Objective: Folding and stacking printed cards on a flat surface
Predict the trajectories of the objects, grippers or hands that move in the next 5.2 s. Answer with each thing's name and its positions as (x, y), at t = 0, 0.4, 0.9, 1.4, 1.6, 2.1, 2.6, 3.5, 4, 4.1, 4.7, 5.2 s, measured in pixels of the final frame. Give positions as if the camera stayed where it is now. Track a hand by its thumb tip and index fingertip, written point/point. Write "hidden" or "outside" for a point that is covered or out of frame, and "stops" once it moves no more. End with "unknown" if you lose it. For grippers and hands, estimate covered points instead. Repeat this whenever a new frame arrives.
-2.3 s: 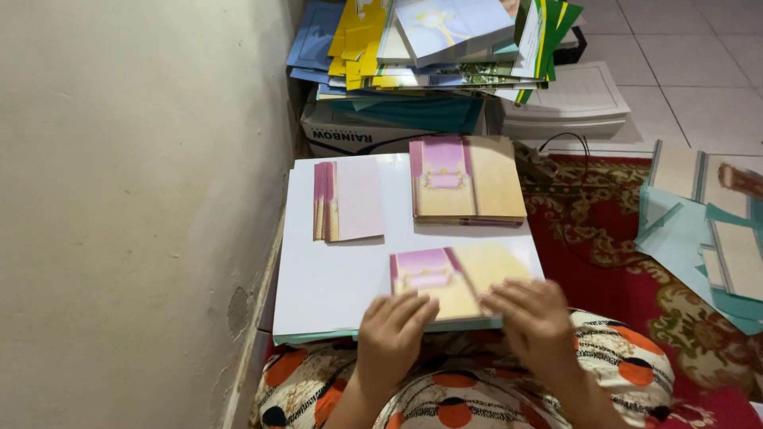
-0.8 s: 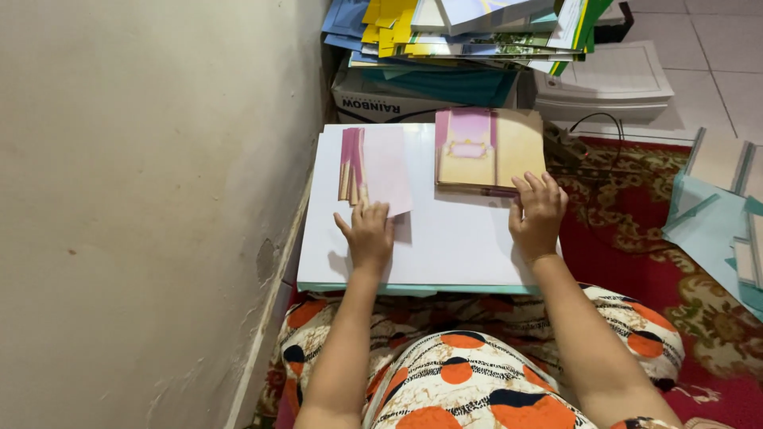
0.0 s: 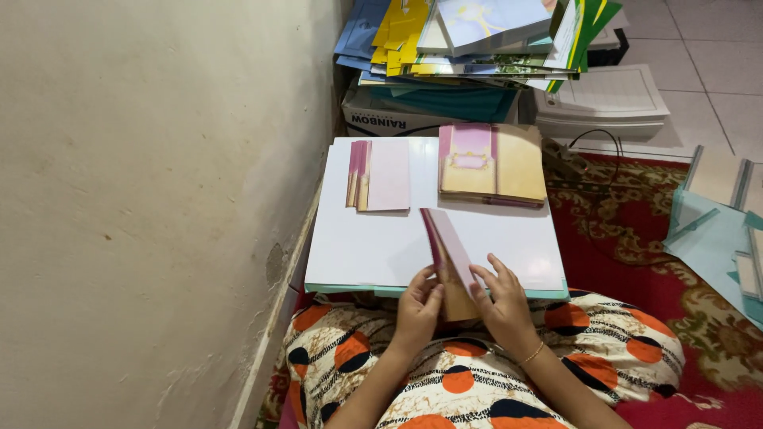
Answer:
pink and gold printed card: (451, 262) (467, 253) (467, 256) (468, 256) stops
left hand: (447, 287)/(445, 263) (426, 278)/(421, 255) (456, 257)/(440, 228) (448, 252)/(431, 225) stops
right hand: (470, 286)/(470, 268) (511, 273)/(532, 244) (467, 288)/(468, 259) (455, 272)/(456, 242) (459, 282)/(458, 252) (463, 295)/(462, 264) (454, 256)/(456, 230) (453, 249)/(457, 220) (453, 235)/(458, 210) (454, 248)/(457, 221) (452, 240)/(456, 214) (519, 250)/(530, 227)

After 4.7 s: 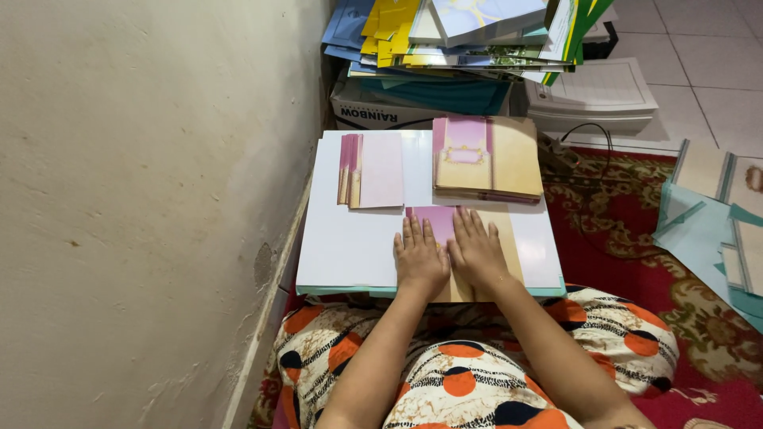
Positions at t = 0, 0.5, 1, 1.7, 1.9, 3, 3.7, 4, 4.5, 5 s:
left hand: (444, 250)/(426, 221) (446, 249)/(426, 220) (487, 290)/(488, 254) (484, 264)/(482, 233) (485, 262)/(478, 230) (437, 282)/(413, 246) (494, 297)/(482, 260) (488, 245)/(471, 214) (485, 232)/(471, 205) (409, 274)/(385, 248)
right hand: (447, 240)/(452, 213) (516, 250)/(526, 226) (491, 248)/(494, 221) (492, 246)/(496, 221) (492, 247)/(496, 221) (493, 246)/(498, 219) (492, 247)/(496, 221) (492, 248)/(497, 222) (492, 248)/(496, 223) (503, 243)/(500, 226)

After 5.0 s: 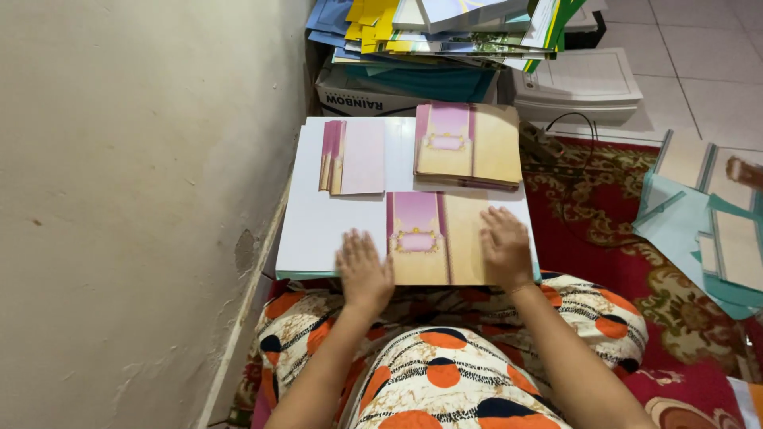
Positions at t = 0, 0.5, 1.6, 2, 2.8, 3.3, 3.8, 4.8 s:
pink and gold printed card: (446, 238) (444, 239) (443, 236) (444, 236) (443, 236) (446, 243) (493, 109) (465, 139)
left hand: (390, 260)/(366, 235) (438, 250)/(415, 219) (442, 254)/(433, 224) (443, 254)/(441, 226) (441, 254)/(438, 228) (416, 279)/(422, 278) (445, 138)/(458, 133) (366, 206)/(363, 186)
right hand: (482, 229)/(479, 213) (442, 244)/(464, 219) (443, 247)/(446, 222) (443, 247)/(443, 223) (445, 247)/(445, 226) (488, 284)/(473, 274) (537, 146)/(520, 134) (471, 198)/(468, 179)

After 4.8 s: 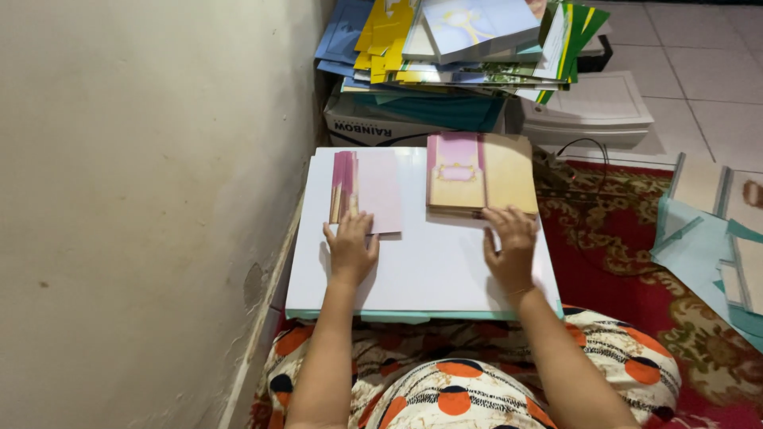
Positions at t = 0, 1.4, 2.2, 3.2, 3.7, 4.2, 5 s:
pink and gold printed card: (376, 193) (462, 274) stops
left hand: (376, 236)/(373, 216) (419, 291)/(402, 260) (439, 269)/(427, 237) stops
right hand: (486, 230)/(482, 211) (498, 299)/(529, 266) (446, 290)/(448, 259) (440, 247)/(446, 221) (518, 287)/(537, 263) (443, 257)/(447, 227) (452, 311)/(455, 278)

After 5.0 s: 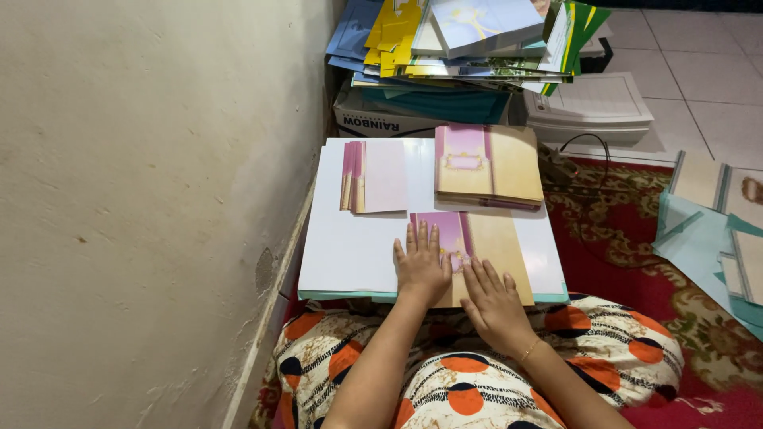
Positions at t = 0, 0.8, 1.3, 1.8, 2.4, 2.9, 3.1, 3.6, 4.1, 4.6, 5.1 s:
left hand: (448, 254)/(437, 227) (450, 255)/(437, 226) (491, 302)/(489, 269) (491, 313)/(491, 271) (491, 316)/(495, 274) (498, 299)/(494, 262) (433, 298)/(416, 261) (485, 243)/(477, 213) (492, 285)/(487, 250) (500, 311)/(493, 272) (492, 291)/(487, 255)
right hand: (460, 299)/(462, 268) (519, 283)/(529, 258) (493, 259)/(496, 233) stops

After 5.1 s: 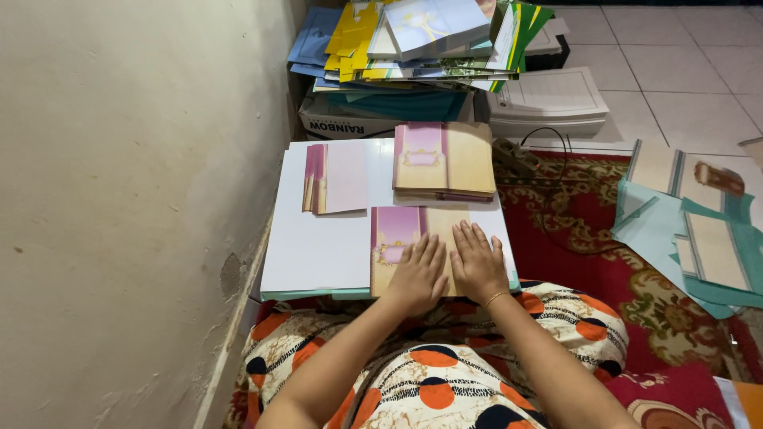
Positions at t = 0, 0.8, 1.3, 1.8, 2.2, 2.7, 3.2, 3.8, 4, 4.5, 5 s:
pink and gold printed card: (426, 251) (423, 252) (423, 249) (423, 250) (411, 248) (434, 181) (442, 157) stops
pink and gold printed card: (343, 178) (343, 178) (343, 178) (343, 178) (343, 178) (343, 178) (343, 178) (343, 178) (343, 184) (387, 255) (419, 262)
left hand: (449, 281)/(444, 247) (418, 267)/(373, 239) (420, 269)/(387, 237) (418, 271)/(402, 239) (407, 309)/(385, 264) (392, 198)/(406, 186) (409, 203)/(422, 178) (365, 210)/(342, 178) (354, 230)/(345, 211) (396, 309)/(394, 294) (397, 299)/(395, 274)
right hand: (451, 253)/(453, 229) (433, 258)/(459, 234) (424, 264)/(456, 235) (425, 268)/(433, 242) (430, 311)/(442, 263) (496, 194)/(486, 185) (479, 203)/(473, 184) (475, 196)/(483, 172) (474, 197)/(482, 176) (405, 288)/(400, 267) (416, 312)/(423, 269)

